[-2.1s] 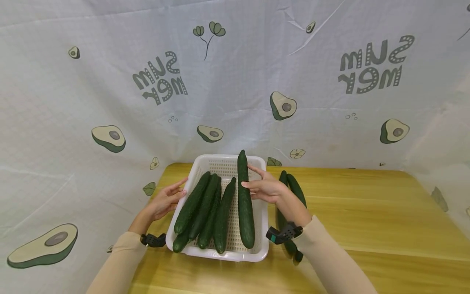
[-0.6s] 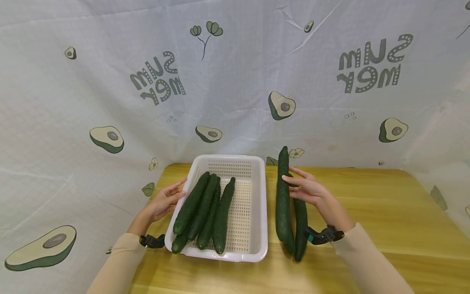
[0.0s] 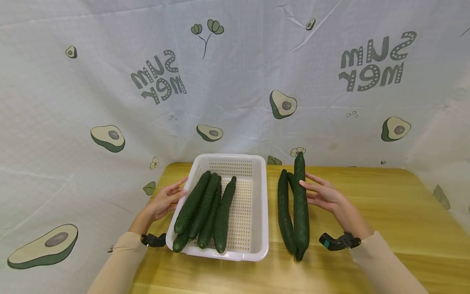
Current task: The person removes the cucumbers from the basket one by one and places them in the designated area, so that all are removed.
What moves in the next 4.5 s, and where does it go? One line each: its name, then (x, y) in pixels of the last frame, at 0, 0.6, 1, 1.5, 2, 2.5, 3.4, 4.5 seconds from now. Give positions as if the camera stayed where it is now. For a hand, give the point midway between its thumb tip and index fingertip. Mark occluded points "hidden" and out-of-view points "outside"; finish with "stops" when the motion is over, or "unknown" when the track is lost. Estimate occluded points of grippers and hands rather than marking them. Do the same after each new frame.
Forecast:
long dark green cucumber: (300, 203) (313, 208) (316, 212) (315, 215) stops
right hand: (312, 178) (323, 184) (325, 190) (325, 193) (325, 195) (325, 198) (320, 172) (251, 167)

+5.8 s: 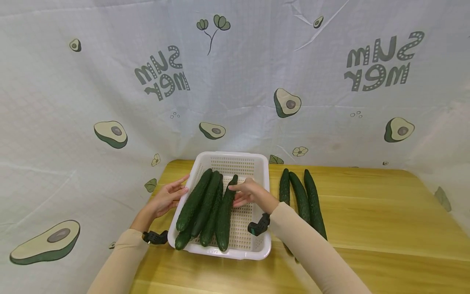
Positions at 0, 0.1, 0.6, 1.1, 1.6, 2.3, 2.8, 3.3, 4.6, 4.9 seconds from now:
dark green cucumber with narrow neck: (225, 213) (225, 213) (225, 213) (225, 213) (224, 213) (225, 207) (234, 201) (252, 197) (300, 196) (310, 199)
right hand: (245, 187) (244, 189) (240, 195) (238, 198) (237, 197) (238, 186) (249, 176) (265, 170) (312, 168) (321, 170)

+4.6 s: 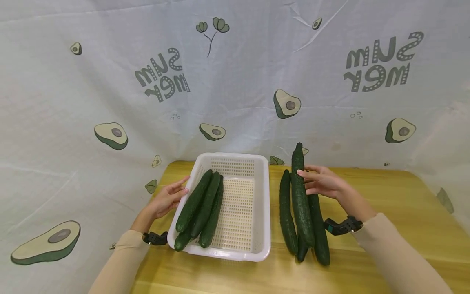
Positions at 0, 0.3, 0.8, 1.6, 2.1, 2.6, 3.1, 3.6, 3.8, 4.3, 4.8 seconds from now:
dark green cucumber with narrow neck: (300, 197) (310, 200) (320, 206) (331, 215) (331, 218) (331, 220) (330, 220) (330, 220) (330, 220) (330, 224) (330, 224)
right hand: (312, 169) (321, 171) (331, 179) (342, 188) (343, 193) (342, 196) (340, 196) (339, 196) (339, 196) (341, 200) (341, 202)

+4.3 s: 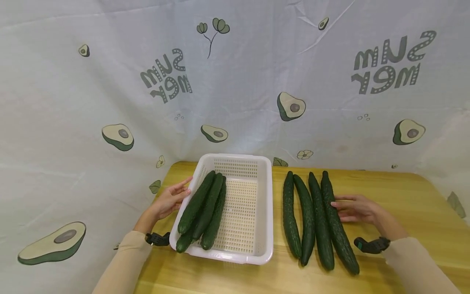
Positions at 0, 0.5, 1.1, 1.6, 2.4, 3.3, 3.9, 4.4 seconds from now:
right hand: (347, 202) (346, 205) (349, 190) (332, 172) (278, 161) (233, 179) (224, 185) (221, 189)

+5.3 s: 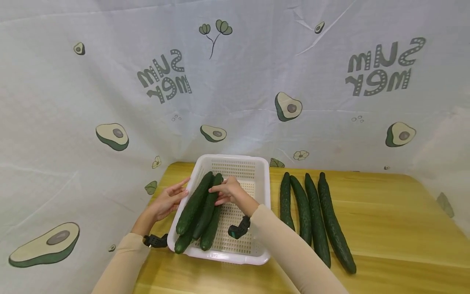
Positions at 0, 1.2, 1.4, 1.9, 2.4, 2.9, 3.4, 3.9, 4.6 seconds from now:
straight dark green cucumber: (209, 207) (219, 199) (222, 199) (231, 196) (249, 193) (270, 194) (285, 197) (293, 200) (308, 205)
right hand: (222, 189) (230, 177) (234, 175) (244, 172) (263, 169) (283, 169) (297, 171) (305, 175) (320, 180)

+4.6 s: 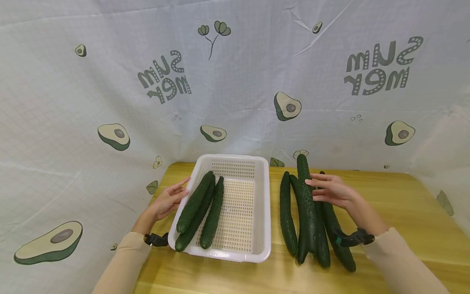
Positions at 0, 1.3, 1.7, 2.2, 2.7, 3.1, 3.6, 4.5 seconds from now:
straight dark green cucumber: (307, 203) (335, 208) (346, 211) (347, 217) (346, 219) stops
right hand: (319, 179) (346, 186) (355, 188) (356, 194) (351, 196) stops

